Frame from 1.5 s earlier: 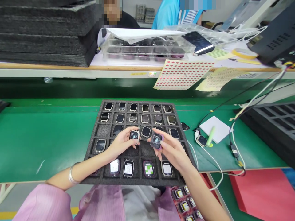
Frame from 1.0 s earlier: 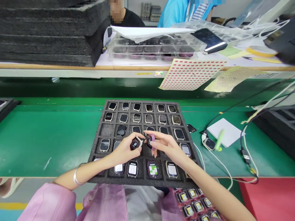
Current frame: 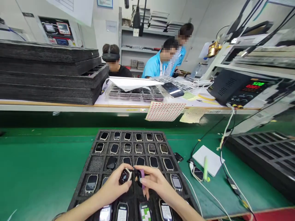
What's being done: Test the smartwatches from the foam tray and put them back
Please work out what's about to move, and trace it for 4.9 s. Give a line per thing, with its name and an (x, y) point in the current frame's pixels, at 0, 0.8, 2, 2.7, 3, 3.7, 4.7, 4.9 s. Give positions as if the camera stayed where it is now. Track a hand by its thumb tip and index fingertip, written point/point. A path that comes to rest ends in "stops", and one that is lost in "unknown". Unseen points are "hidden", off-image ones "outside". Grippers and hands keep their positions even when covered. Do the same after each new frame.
silver smartwatch: (125, 176) (123, 174) (126, 174) (119, 166) (107, 156) (100, 160) (107, 175) (106, 176)
silver smartwatch: (105, 181) (105, 181) (105, 181) (105, 181) (105, 181) (114, 175) (118, 172) (118, 172)
left hand: (128, 182)/(133, 171) (127, 180)/(131, 169) (126, 179)/(130, 166) (120, 169)/(123, 157) (110, 158)/(112, 148) (108, 161)/(109, 154) (111, 178)/(114, 166) (110, 180)/(114, 169)
right hand: (140, 179)/(134, 165) (140, 178)/(134, 165) (140, 173)/(135, 162) (137, 193)/(131, 174) (113, 190)/(105, 186) (110, 177)/(112, 175) (121, 169)/(116, 162) (121, 170)/(116, 163)

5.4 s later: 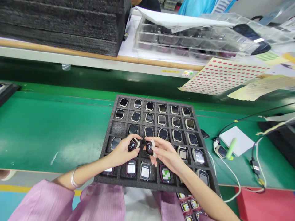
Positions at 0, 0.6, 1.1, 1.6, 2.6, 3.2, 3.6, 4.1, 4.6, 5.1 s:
silver smartwatch: (133, 145) (134, 145) (133, 145) (132, 144) (136, 141) (133, 138) (134, 140) (133, 143) (124, 135) (132, 140)
black smartwatch: (133, 130) (133, 130) (133, 130) (133, 130) (133, 130) hidden hidden hidden (148, 132) (148, 143)
left hand: (137, 149)/(141, 140) (139, 149)/(142, 138) (137, 149)/(141, 141) (137, 147)/(139, 139) (138, 146)/(140, 133) (137, 141)/(137, 128) (139, 141)/(139, 131) (140, 154)/(138, 134) (133, 138)/(129, 126) (138, 146)/(137, 134)
right hand: (152, 148)/(146, 138) (152, 148)/(145, 137) (152, 147)/(146, 137) (152, 149)/(145, 138) (154, 145)/(149, 134) (147, 155)/(143, 139) (149, 151)/(143, 141) (136, 131)/(130, 127) (144, 132)/(140, 126) (150, 146)/(144, 130)

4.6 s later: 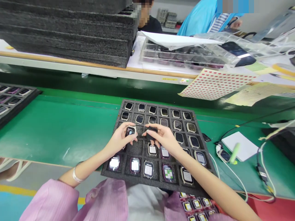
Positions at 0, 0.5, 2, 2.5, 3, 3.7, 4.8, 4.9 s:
silver smartwatch: (130, 132) (136, 139) hidden hidden (133, 145) (138, 140) (122, 126) (121, 125)
black smartwatch: (151, 131) (151, 140) (157, 150) (158, 151) (156, 149) (152, 142) (138, 146) (138, 146)
left hand: (138, 134)/(135, 126) (142, 144)/(141, 134) unknown
right hand: (147, 130)/(144, 126) (153, 142)/(147, 129) (160, 158)/(147, 141) (157, 158)/(148, 143) (159, 153)/(147, 139) (154, 143)/(148, 130) (135, 152)/(131, 139) (130, 147)/(125, 141)

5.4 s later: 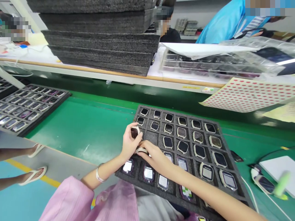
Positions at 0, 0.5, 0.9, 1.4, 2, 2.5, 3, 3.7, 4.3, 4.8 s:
silver smartwatch: (135, 132) (146, 142) (146, 144) (147, 147) (146, 147) (146, 146) (146, 145) (150, 145) (152, 145) (150, 143)
silver smartwatch: (142, 151) (164, 150) (168, 153) (169, 155) (167, 156) (168, 155) (169, 154) (167, 151) stops
left hand: (142, 132)/(138, 123) (152, 147)/(151, 134) (151, 148)/(153, 136) (149, 153)/(155, 144) (149, 153)/(153, 145) (150, 152)/(154, 143) (149, 150)/(152, 142) (151, 150)/(154, 136) (151, 150)/(155, 138) (150, 148)/(153, 136)
right hand: (139, 152)/(138, 151) (167, 152)/(161, 138) (173, 151)/(162, 141) (173, 155)/(163, 144) (170, 156)/(161, 146) (170, 155)/(161, 145) (170, 155)/(163, 143) (170, 153)/(163, 140) (169, 152)/(164, 139) (163, 159)/(163, 139)

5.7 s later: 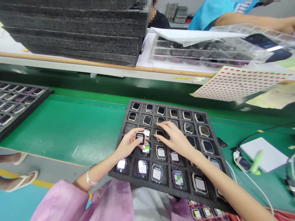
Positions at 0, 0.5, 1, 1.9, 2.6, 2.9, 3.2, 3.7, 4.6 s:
silver smartwatch: (140, 138) (140, 140) (129, 147) hidden (130, 146) stops
silver smartwatch: (175, 139) (175, 139) (181, 144) (204, 135) (196, 138) (194, 140) (196, 143) (194, 144) (200, 147)
silver smartwatch: (160, 134) (160, 134) (160, 134) (168, 132) (166, 134) (166, 135) (166, 137) (168, 138) (169, 138)
left hand: (144, 138)/(144, 130) (147, 149)/(143, 129) (137, 157)/(136, 141) (176, 129)/(172, 132) (171, 138)/(172, 127) (170, 139)/(173, 128) (171, 141)/(175, 129) (172, 143)/(177, 132) (173, 142)/(177, 132)
right hand: (157, 134)/(155, 124) (174, 137)/(172, 134) (174, 142)/(174, 143) (198, 134)/(189, 122) (193, 140)/(183, 129) (190, 141)/(181, 130) (191, 143)/(181, 132) (189, 145)/(179, 131) (194, 145)/(183, 134)

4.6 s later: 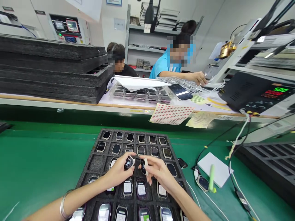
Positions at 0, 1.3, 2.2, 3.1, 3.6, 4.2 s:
silver smartwatch: (144, 166) (144, 163) (145, 161) (145, 158) (147, 161) (138, 160)
silver smartwatch: (101, 147) (101, 147) (101, 147) (102, 144) (103, 143) (113, 154)
left hand: (132, 167)/(136, 155) (131, 163)/(134, 151) (134, 159)/(134, 151) (115, 147)/(112, 144) (108, 144)/(105, 146) (120, 153)/(120, 146)
right hand: (145, 166)/(140, 156) (145, 163)/(141, 152) (146, 160)/(142, 150) (147, 158)/(143, 148) (149, 160)/(144, 151) (141, 159)/(135, 150)

